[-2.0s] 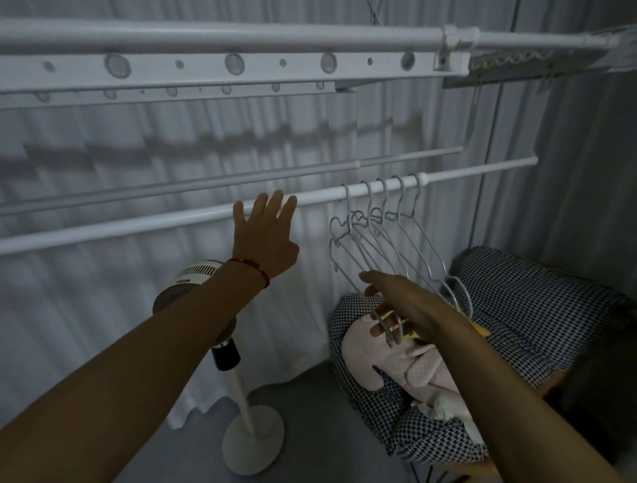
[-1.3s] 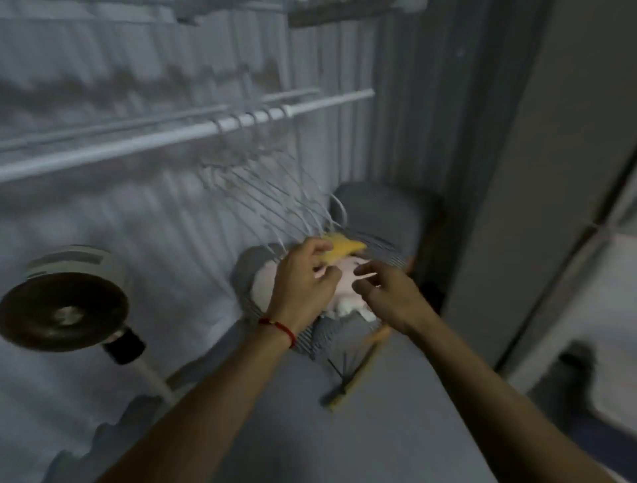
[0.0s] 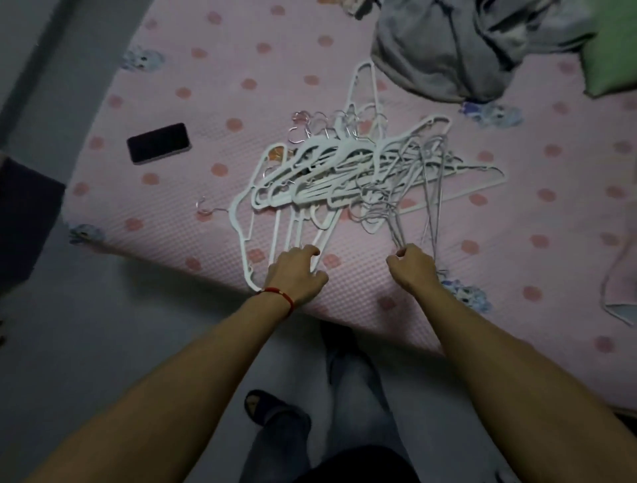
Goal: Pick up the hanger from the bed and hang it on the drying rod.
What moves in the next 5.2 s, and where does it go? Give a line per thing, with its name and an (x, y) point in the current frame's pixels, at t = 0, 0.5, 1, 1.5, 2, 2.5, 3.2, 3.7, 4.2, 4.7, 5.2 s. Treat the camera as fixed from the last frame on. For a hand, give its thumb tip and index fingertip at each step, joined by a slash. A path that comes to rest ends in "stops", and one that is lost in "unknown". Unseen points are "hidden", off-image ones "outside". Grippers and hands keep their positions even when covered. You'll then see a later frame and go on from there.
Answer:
thin gray wire hanger: (413, 199) (418, 207) (414, 186) (77, 248) outside hidden hidden hidden hidden hidden hidden
left hand: (324, 272)/(318, 250) (364, 257)/(360, 237) (373, 242)/(362, 226) (132, 283)/(145, 268) outside unknown
right hand: (390, 255)/(401, 255) (408, 260)/(436, 238) (411, 246)/(431, 221) (112, 309)/(106, 298) outside unknown

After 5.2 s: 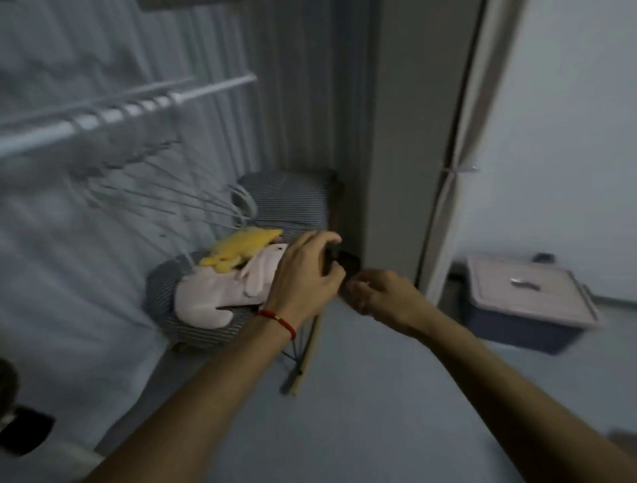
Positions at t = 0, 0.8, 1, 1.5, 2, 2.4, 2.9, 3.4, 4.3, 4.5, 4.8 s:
thin gray wire hanger: hidden hidden hidden hidden hidden hidden outside outside (127, 276) (126, 227) (99, 211)
left hand: (334, 263)/(339, 240) outside unknown
right hand: (354, 282)/(350, 292) outside unknown

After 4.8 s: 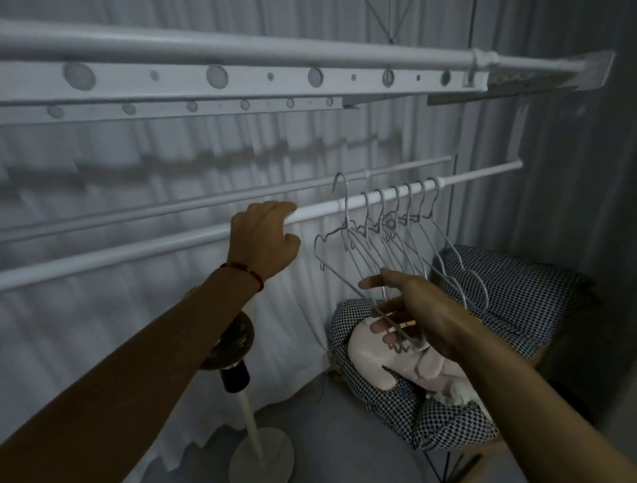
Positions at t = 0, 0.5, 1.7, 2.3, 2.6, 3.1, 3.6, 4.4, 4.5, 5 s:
left hand: (290, 239)/(291, 211) (284, 250)/(288, 219) (315, 271)/(320, 241) (524, 477)/(537, 439) unknown
right hand: (386, 270)/(362, 289) (378, 278)/(360, 295) (390, 315)/(385, 324) outside unknown

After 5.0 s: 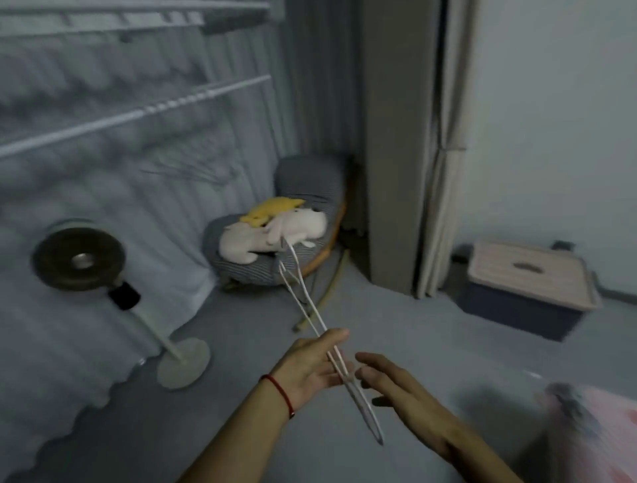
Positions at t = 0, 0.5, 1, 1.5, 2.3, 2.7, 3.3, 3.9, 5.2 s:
thin gray wire hanger: (323, 339) (145, 273) (151, 187) (156, 155) (156, 167) (150, 171) stops
left hand: (352, 337)/(345, 350) (173, 262)/(180, 275) (148, 190)/(148, 206) (82, 123)/(74, 124) (79, 139)/(66, 128) (78, 143)/(62, 127) (256, 222)/(260, 212) (538, 477)/(549, 466) outside
right hand: (362, 363)/(353, 353) (168, 284)/(172, 280) (169, 199)/(157, 187) (162, 146)/(154, 144) (158, 153)/(163, 167) (172, 159)/(180, 181) (268, 222)/(269, 227) outside unknown

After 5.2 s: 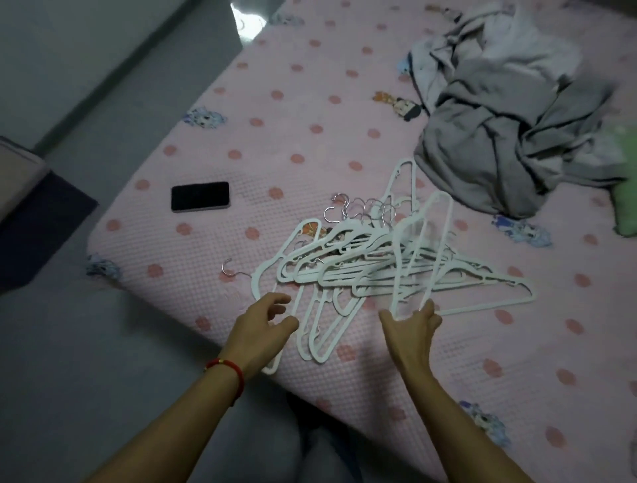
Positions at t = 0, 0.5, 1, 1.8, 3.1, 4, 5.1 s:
white plastic hanger: (418, 257) outside hidden hidden hidden hidden hidden
left hand: (296, 319)/(293, 300) outside/(5, 394) unknown
right hand: (381, 310)/(427, 300) (48, 450)/(18, 458) unknown

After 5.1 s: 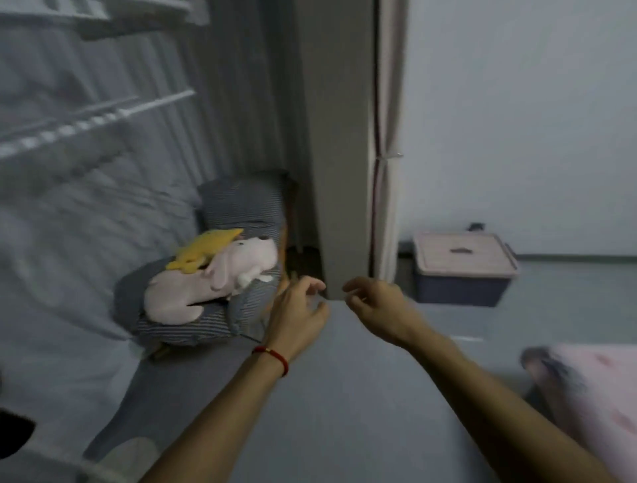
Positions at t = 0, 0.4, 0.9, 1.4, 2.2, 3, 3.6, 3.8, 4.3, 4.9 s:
white plastic hanger: hidden outside outside hidden outside (512, 425) (95, 387) (55, 308) (19, 229) outside
left hand: (325, 304)/(326, 290) outside outside outside outside (516, 405)/(484, 408) (157, 345)/(179, 376) (28, 301)/(52, 335) outside outside
right hand: (349, 297)/(344, 291) outside outside outside outside (543, 388)/(514, 370) (175, 392)/(158, 408) (135, 307)/(112, 320) (68, 225)/(58, 240) (45, 243)/(43, 263)

